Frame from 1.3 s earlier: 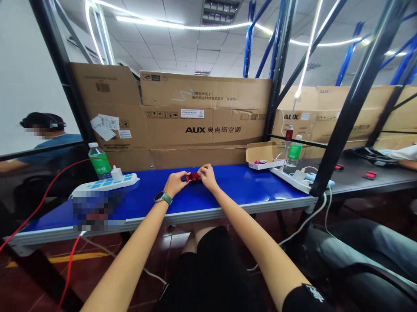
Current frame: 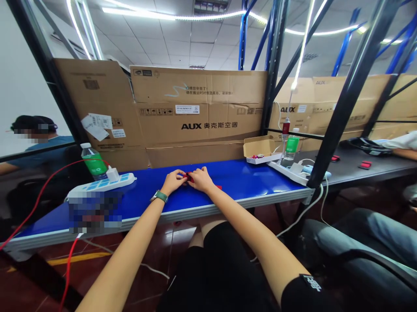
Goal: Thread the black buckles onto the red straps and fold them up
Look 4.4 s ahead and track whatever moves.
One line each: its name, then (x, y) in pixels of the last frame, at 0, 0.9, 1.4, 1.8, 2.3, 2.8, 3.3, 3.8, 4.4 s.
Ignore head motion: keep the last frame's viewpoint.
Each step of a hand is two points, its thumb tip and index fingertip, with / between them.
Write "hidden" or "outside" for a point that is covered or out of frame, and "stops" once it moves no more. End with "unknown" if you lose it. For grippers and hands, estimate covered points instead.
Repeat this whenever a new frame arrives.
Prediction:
red strap: (187, 176) (169, 196) (176, 191) (169, 187) (160, 182) stops
red strap: hidden hidden (185, 177) (184, 175) (187, 179) (185, 175) (185, 174) (180, 171) (165, 176)
left hand: (187, 178)/(185, 176) (167, 178)/(166, 177) (175, 181)/(178, 177) (176, 180)/(183, 168) (187, 182)/(190, 177) (187, 180)/(189, 174) (180, 175)/(186, 169) (171, 171)/(170, 165) (163, 164)/(158, 160)
right hand: (188, 182)/(190, 177) (191, 181)/(190, 178) (190, 182)/(190, 177) (195, 176)/(192, 173) (191, 176)/(192, 178) (195, 170)/(193, 172) (190, 178)/(188, 167) (192, 178)/(193, 174) (208, 172)/(209, 168)

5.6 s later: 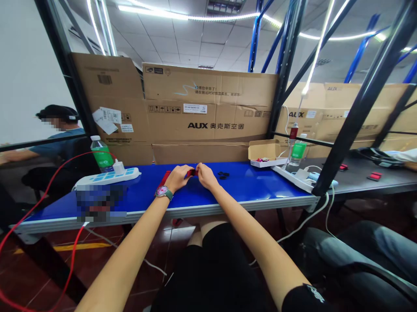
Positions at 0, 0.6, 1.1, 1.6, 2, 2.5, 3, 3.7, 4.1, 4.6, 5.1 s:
red strap: (190, 173) (192, 174) (193, 173) (189, 174) (192, 175) (186, 166) (180, 169) (188, 180) (187, 174) (198, 185) (184, 178)
left hand: (191, 176)/(195, 171) (190, 177)/(192, 172) (189, 176)/(192, 171) (188, 176)/(191, 171) (190, 176)/(191, 174) (172, 164)/(172, 163) (168, 162)/(167, 160) (184, 173)/(184, 171) (183, 177)/(185, 173) (194, 180)/(196, 179) (187, 180)/(188, 179)
right hand: (199, 170)/(195, 170) (196, 174)/(197, 173) (198, 171)/(197, 173) (202, 172)/(203, 162) (193, 179)/(195, 176) (200, 172)/(202, 170) (215, 173)/(220, 166) (209, 168)/(209, 164) (211, 166)/(211, 162) stops

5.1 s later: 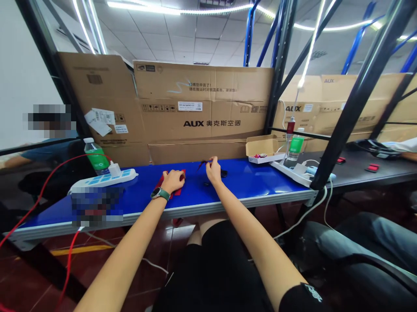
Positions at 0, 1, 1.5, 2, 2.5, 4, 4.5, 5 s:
red strap: (203, 163) (189, 174) (188, 172) (196, 168) (186, 173) (182, 183) (183, 186) (185, 180)
left hand: (185, 179)/(185, 178) (188, 174)/(193, 170) (190, 175)/(192, 169) (190, 172)/(190, 167) (191, 175)/(190, 170) (176, 164)/(173, 163) (176, 173)/(180, 172) (181, 175)/(178, 170)
right hand: (209, 163)/(209, 160) (193, 172)/(193, 172) (195, 169)/(195, 171) (205, 160)/(202, 164) (189, 178)/(187, 169) (187, 177)/(183, 169) (192, 182)/(183, 182) (201, 174)/(207, 169)

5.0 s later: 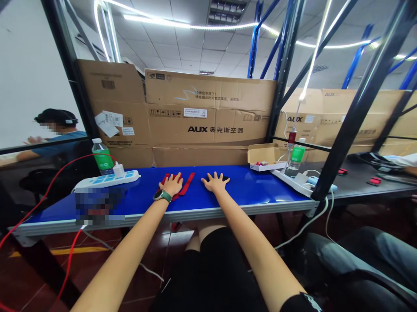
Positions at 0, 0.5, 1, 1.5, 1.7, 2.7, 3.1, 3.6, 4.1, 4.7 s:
red strap: (187, 184) (182, 178) (182, 176) (181, 179) (181, 177) (188, 189) (188, 189) (208, 181) (192, 175) (191, 175)
black buckle: hidden hidden hidden hidden hidden (201, 171) (192, 176) (178, 172) (189, 173) (188, 176)
left hand: (183, 179)/(180, 174) (183, 183)/(184, 175) (188, 182)/(185, 177) (179, 182)/(180, 181) (181, 181)/(181, 181) (194, 181)/(196, 174) (193, 181)/(196, 174) (182, 172)/(181, 170) (190, 177)/(192, 171) (192, 179)/(195, 173)
right hand: (202, 178)/(208, 174) (207, 171)/(205, 166) (190, 188)/(188, 181) (216, 177)/(215, 177) (216, 177)/(215, 176) (203, 172)/(200, 171) (194, 174)/(194, 175) (187, 190)/(187, 188) (197, 174)/(197, 178) (196, 175)/(197, 179)

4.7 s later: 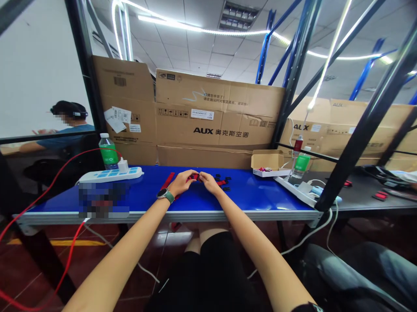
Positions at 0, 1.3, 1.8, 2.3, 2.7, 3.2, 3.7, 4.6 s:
left hand: (195, 180)/(199, 174) (193, 180)/(194, 177) (195, 179)/(196, 177) (196, 180)/(197, 178) (194, 178)/(193, 175) (187, 173)/(188, 170) (197, 186)/(197, 178) (195, 184)/(190, 180)
right hand: (199, 176)/(201, 181) (194, 179)/(194, 180) (198, 181)/(200, 175) (197, 179)/(201, 174) (194, 181)/(194, 175) (196, 178)/(195, 173) (199, 180)/(197, 173) (201, 177)/(198, 179)

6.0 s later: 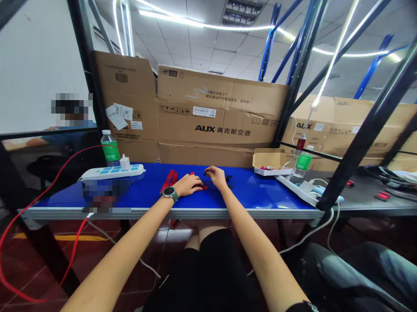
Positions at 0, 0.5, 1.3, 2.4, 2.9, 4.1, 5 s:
red strap: (204, 187) (199, 179) (199, 178) (206, 180) (193, 178) (191, 180) (196, 179)
black buckle: (207, 173) (208, 170) (202, 178) (192, 180) (198, 174) (198, 174) hidden
left hand: (202, 189)/(204, 188) (197, 179)/(200, 180) (198, 178)/(197, 182) (195, 183)/(193, 179) (197, 176)/(198, 172) (198, 173)/(196, 174) (195, 176)/(195, 177)
right hand: (207, 173)/(204, 172) (208, 170)/(209, 169) (201, 177)/(201, 177) (215, 174)/(216, 171) (201, 175)/(199, 175) (198, 176)/(197, 179) (198, 174)/(196, 175)

